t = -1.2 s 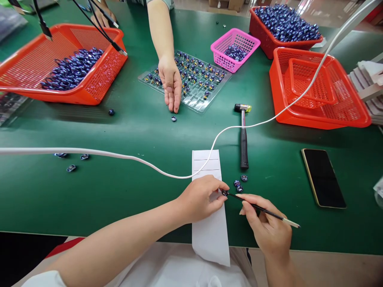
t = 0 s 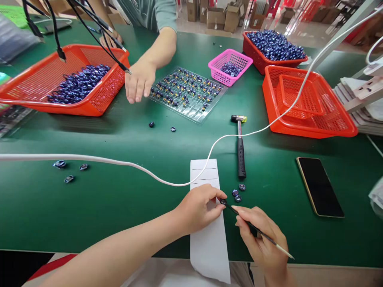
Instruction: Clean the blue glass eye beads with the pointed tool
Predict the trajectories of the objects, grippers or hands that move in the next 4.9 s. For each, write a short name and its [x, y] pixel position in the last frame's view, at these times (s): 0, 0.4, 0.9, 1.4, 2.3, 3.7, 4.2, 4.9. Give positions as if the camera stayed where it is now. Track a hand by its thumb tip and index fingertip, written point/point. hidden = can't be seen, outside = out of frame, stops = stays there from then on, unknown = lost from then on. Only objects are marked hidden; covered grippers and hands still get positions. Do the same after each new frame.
black pointed tweezers: [259, 231] [260, 229] [259, 230] [260, 229] [281, 214] [221, 182] stops
blue glass eye bead: [223, 202] [224, 202] [224, 202] [223, 201] [218, 195] [190, 178] stops
left hand: [221, 206]/[225, 200] [221, 205]/[225, 200] [221, 206]/[225, 200] [222, 205]/[225, 199] [221, 203]/[223, 196] [190, 181]/[192, 178] stops
right hand: [241, 221]/[240, 215] [243, 221]/[241, 216] [242, 221]/[240, 215] [242, 220]/[240, 214] [268, 207]/[265, 203] [209, 180]/[213, 180] [211, 183]/[217, 181] [209, 181]/[214, 181]

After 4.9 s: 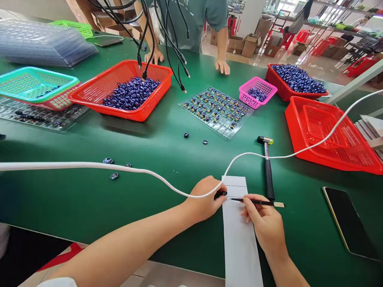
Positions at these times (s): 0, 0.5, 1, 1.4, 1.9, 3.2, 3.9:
black pointed tweezers: [256, 202] [260, 203] [288, 222] [289, 226] [279, 226] [276, 231] [277, 232]
blue glass eye bead: [223, 193] [223, 194] [226, 201] [240, 209] stops
left hand: [224, 197]/[225, 194] [224, 197]/[225, 194] [226, 204]/[230, 197] [237, 214]/[243, 206] [236, 215]/[245, 208] [236, 215]/[245, 211] [237, 215]/[247, 212]
right hand: [245, 199]/[245, 198] [248, 200]/[247, 199] [269, 216]/[267, 213] [273, 219]/[270, 216] [264, 221]/[260, 216] [261, 226]/[257, 218] [261, 226]/[258, 219]

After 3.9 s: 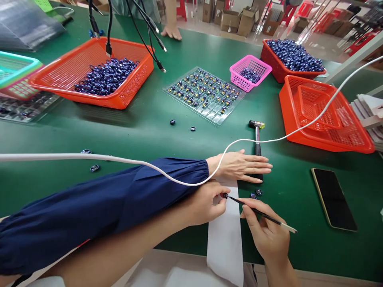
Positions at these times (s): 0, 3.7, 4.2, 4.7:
black pointed tweezers: [261, 214] [269, 211] [265, 208] [253, 211]
blue glass eye bead: [225, 195] [101, 168] stops
blue glass eye bead: [172, 122] hidden [199, 205] hidden
blue glass eye bead: [193, 129] hidden [206, 204] [208, 204]
left hand: [224, 200]/[233, 197] [199, 155]/[203, 156] [203, 211]/[213, 191] [207, 207]/[213, 201]
right hand: [247, 209]/[244, 203] [254, 207]/[251, 201] [250, 205]/[247, 202] [238, 211]/[236, 206]

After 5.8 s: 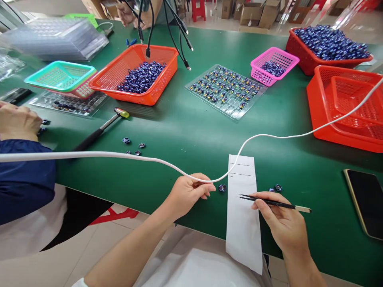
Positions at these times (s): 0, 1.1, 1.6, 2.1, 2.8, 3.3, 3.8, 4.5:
black pointed tweezers: [275, 203] [260, 178] [261, 178] [261, 178] [260, 178] [274, 181] [317, 212] [301, 216]
blue glass eye bead: hidden [224, 171] [225, 171] [225, 171] [225, 171] [221, 169] [250, 190] [251, 192]
left hand: [214, 186]/[212, 191] [229, 171]/[228, 175] [228, 172]/[227, 174] [228, 172]/[227, 174] [228, 172]/[227, 175] [229, 171]/[230, 171] [256, 199]/[257, 190] [254, 200]/[256, 189]
right hand: [257, 201]/[256, 196] [250, 174]/[250, 174] [249, 175]/[249, 176] [249, 175]/[249, 175] [249, 175]/[249, 176] [263, 178]/[260, 177] [297, 203]/[294, 199] [279, 206]/[276, 200]

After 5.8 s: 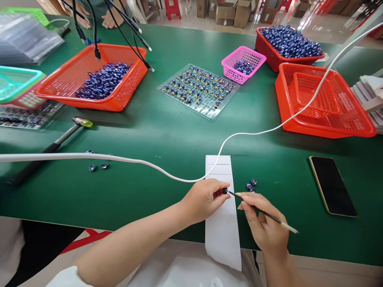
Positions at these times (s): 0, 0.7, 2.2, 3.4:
blue glass eye bead: [224, 191] [222, 190] [215, 189] [145, 164]
left hand: [229, 195]/[231, 188] [225, 194]/[230, 188] [221, 195]/[223, 183] [199, 189]/[202, 192]

